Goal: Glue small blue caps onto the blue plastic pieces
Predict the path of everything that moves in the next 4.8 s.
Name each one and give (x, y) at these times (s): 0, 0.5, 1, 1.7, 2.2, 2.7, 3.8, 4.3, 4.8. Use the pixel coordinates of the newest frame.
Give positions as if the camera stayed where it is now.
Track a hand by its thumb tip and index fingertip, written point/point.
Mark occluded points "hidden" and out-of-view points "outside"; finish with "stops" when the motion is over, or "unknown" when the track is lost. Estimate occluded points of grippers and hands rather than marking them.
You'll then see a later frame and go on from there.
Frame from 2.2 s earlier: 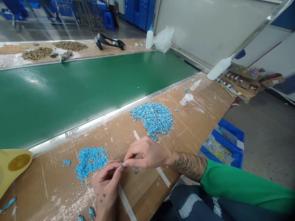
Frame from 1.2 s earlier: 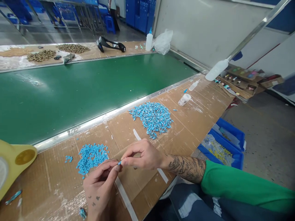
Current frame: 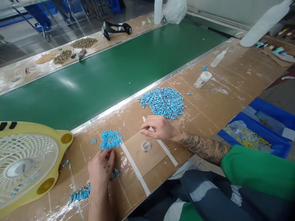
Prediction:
small blue cap: hidden hidden hidden hidden hidden (127, 147) (132, 151) (131, 150) (130, 150)
wooden glue toothpick: (147, 144) (147, 144) (147, 144) (147, 144) (148, 144) (146, 144) (133, 147) (144, 145) (147, 145)
right hand: (141, 132)/(143, 132) (146, 131)/(147, 132) (146, 132)/(148, 133) (146, 133)/(147, 134) (153, 144)/(150, 142) (148, 143)/(148, 143) (135, 145)/(136, 145) (144, 144)/(148, 141) (154, 115)/(154, 116)

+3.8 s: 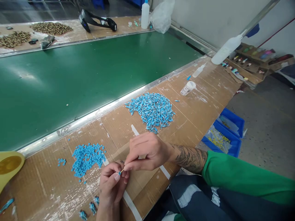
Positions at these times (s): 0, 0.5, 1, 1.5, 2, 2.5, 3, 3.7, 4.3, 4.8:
blue plastic piece: hidden hidden hidden (134, 138) (119, 171) (119, 169) hidden hidden (117, 169) (109, 186)
wooden glue toothpick: (122, 171) (134, 163) (138, 160) stops
left hand: (119, 175)/(120, 174) (117, 173)/(118, 174) (115, 173)/(115, 172) (114, 172)/(116, 171) (114, 172)/(115, 170) (113, 174)/(115, 172) (117, 169)/(118, 168) (118, 169)/(120, 170) (109, 171)/(109, 167) (86, 187)/(87, 183)
right hand: (125, 171)/(126, 168) (136, 162)/(140, 157) (144, 122)/(144, 123) (132, 138)/(132, 136) (123, 175)/(117, 168) (121, 173)/(115, 170) (123, 169)/(117, 170) (125, 170)/(119, 171) (122, 171)/(116, 169) (112, 187)/(109, 181)

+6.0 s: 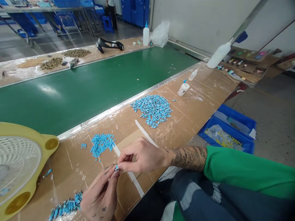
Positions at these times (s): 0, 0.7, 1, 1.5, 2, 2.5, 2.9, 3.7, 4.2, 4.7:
blue plastic piece: (117, 167) (116, 164) (115, 162) (114, 162) (112, 164) (109, 175) stops
left hand: (116, 172)/(115, 169) (117, 169)/(113, 164) (115, 169)/(109, 163) (116, 173)/(111, 164) (115, 174)/(108, 167) (90, 191)/(85, 184) (91, 180)/(90, 175) (100, 154)/(99, 158) (102, 155)/(99, 160) (102, 156)/(99, 161)
right hand: (120, 166)/(121, 167) (120, 161)/(120, 162) (119, 160)/(118, 160) (118, 161)/(118, 163) (116, 163)/(116, 166) (113, 167)/(113, 171) (112, 163)/(112, 166) (140, 133)/(139, 135) (140, 133)/(139, 136) (143, 141)/(141, 141)

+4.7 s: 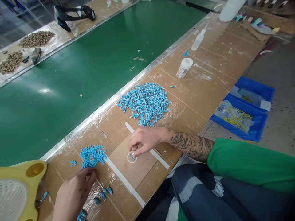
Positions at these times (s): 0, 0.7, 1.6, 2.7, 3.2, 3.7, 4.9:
blue plastic piece: hidden hidden hidden (135, 117) (122, 159) (124, 159) (119, 167)
small blue cap: hidden (107, 170) (115, 169) (111, 165) (111, 167) (109, 169) hidden
wooden glue toothpick: (134, 155) (131, 158) (114, 168) (133, 155) stops
left hand: (94, 173)/(93, 177) (107, 171)/(110, 172) (113, 170)/(116, 170) (109, 167)/(113, 167) (109, 168)/(111, 166) (110, 168)/(113, 166) (77, 191)/(78, 188)
right hand: (134, 155)/(132, 153) (129, 162)/(133, 158) (110, 172)/(115, 167) (131, 118)/(130, 119) (107, 170)/(104, 168) (108, 170)/(107, 168) (106, 185)/(105, 185)

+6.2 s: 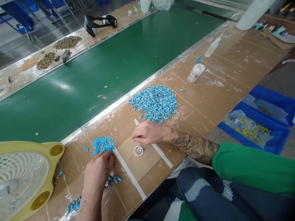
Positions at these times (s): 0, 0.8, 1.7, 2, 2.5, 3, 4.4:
blue plastic piece: hidden hidden hidden hidden hidden (140, 118) (122, 153)
wooden glue toothpick: (140, 149) (139, 149) (130, 154) (125, 155) (134, 151) (140, 150) (140, 150)
left hand: (111, 156)/(112, 160) (110, 157)/(109, 163) (118, 157)/(120, 157) (120, 158)/(123, 159) (120, 158)/(122, 158) (118, 157)/(120, 158) (119, 154)/(122, 154)
right hand: (135, 139)/(135, 140) (141, 148)/(140, 148) (129, 152)/(132, 150) (123, 155)/(126, 153) (130, 152)/(135, 149) (141, 117)/(143, 118) (121, 156)/(121, 156)

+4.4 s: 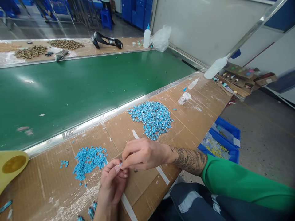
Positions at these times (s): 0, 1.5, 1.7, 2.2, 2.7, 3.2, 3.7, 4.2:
blue plastic piece: (121, 165) (112, 201) stops
left hand: (120, 167)/(121, 167) outside (75, 204)/(74, 204) (100, 171)/(100, 171) (102, 168)/(100, 170) (100, 171)/(99, 172) (102, 171)/(97, 179) (100, 172)/(96, 175)
right hand: (126, 167)/(123, 169) (104, 203)/(109, 203) (109, 184)/(110, 183) (137, 145)/(136, 146) (137, 146)/(136, 147) (136, 148)/(135, 150) (143, 159)/(138, 157) (139, 163)/(140, 163)

